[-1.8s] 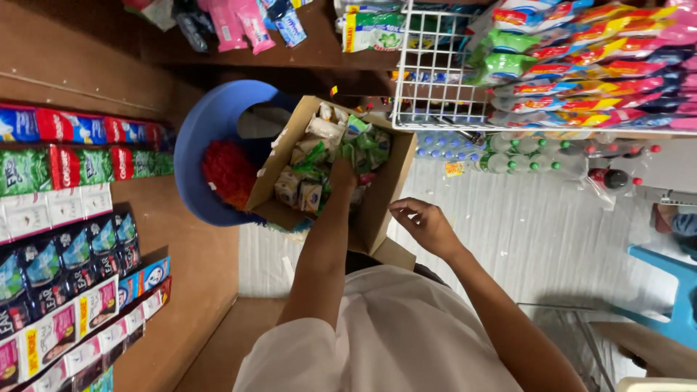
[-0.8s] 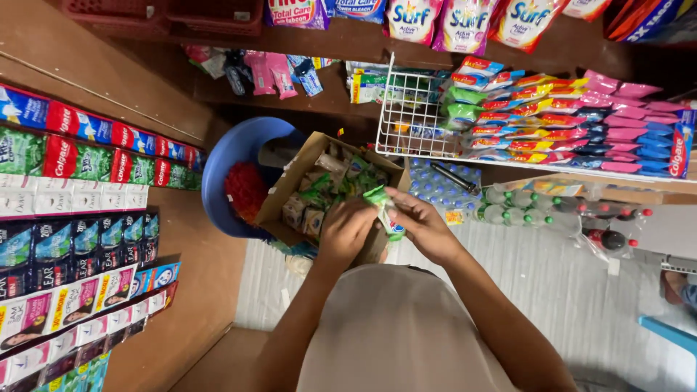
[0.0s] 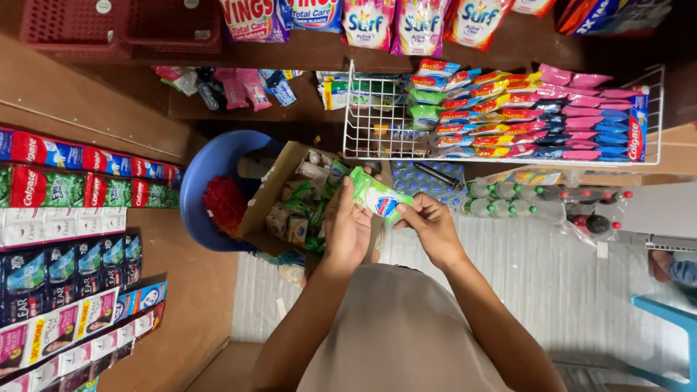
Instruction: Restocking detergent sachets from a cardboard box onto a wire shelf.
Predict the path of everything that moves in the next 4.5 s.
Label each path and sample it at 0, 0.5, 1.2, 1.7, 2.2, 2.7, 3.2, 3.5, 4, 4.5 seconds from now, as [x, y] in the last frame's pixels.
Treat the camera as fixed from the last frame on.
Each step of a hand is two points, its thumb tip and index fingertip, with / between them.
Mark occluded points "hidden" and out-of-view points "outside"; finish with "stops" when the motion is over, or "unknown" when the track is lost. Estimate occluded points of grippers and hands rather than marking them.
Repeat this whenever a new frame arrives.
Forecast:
light green and white detergent sachet: [379, 197] [407, 194] [435, 171] [441, 115] [443, 111] [447, 115] [448, 113] [445, 114] [441, 115] [424, 120]
left hand: [347, 180]/[363, 171] [398, 204]/[388, 174] [427, 187]/[421, 166] [437, 127]/[438, 103] [437, 125]/[433, 94] [442, 128]/[440, 94] [442, 125]/[434, 91] [437, 124]/[423, 81] [437, 132]/[434, 89] [401, 151]/[390, 109]
right hand: [400, 207]/[407, 216] [430, 188]/[429, 180] [455, 174]/[453, 169] [492, 168]/[489, 160] [484, 170]/[480, 162] [478, 172]/[474, 163] [469, 176]/[464, 168] [468, 177]/[463, 170] [464, 181]/[458, 174] [429, 195]/[425, 188]

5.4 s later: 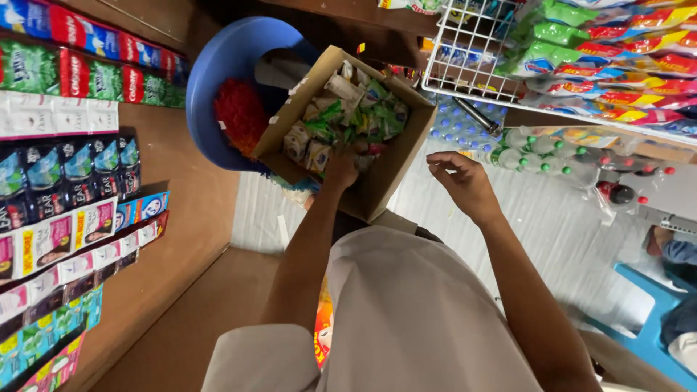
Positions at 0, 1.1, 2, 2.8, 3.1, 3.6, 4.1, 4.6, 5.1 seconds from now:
bright green sachet with white label: hidden hidden [473, 164] [349, 172] [357, 164] hidden hidden hidden hidden
light green and white detergent sachet: hidden hidden hidden hidden hidden hidden hidden [397, 163] [439, 168]
left hand: [355, 162]/[352, 143] [355, 144]/[351, 124] [444, 190]/[441, 164] [347, 177]/[343, 163] [343, 168]/[350, 157] [386, 137]/[386, 111] [381, 123]/[375, 102] [383, 166]/[377, 150] [419, 167]/[425, 163]
right hand: [432, 170]/[429, 161] [425, 183]/[421, 176] [499, 161]/[495, 151] [423, 184]/[413, 177] [419, 184]/[409, 184] [420, 189]/[418, 186] [429, 190]/[424, 187] [399, 177]/[401, 144] [461, 166]/[441, 180]

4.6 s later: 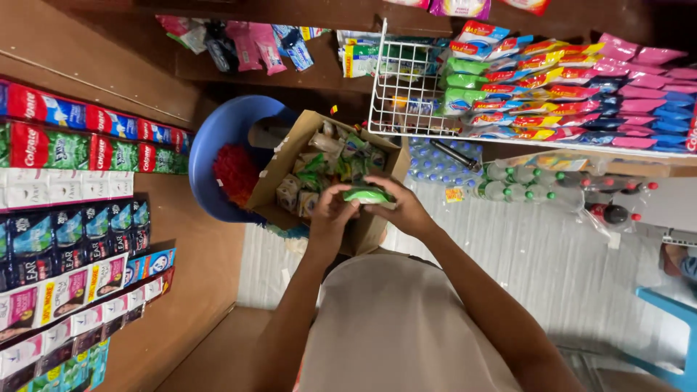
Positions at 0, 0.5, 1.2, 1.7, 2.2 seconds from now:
light green and white detergent sachet: [368, 197] [399, 196] [408, 179] [405, 179] [428, 152]
left hand: [356, 201]/[350, 188] [381, 195]/[387, 192] [384, 170]/[391, 181] [374, 168]/[381, 180] [430, 161]/[407, 132]
right hand: [370, 208]/[368, 181] [418, 193]/[405, 207] [446, 190]/[436, 194] [434, 194]/[429, 196] [452, 182]/[448, 179]

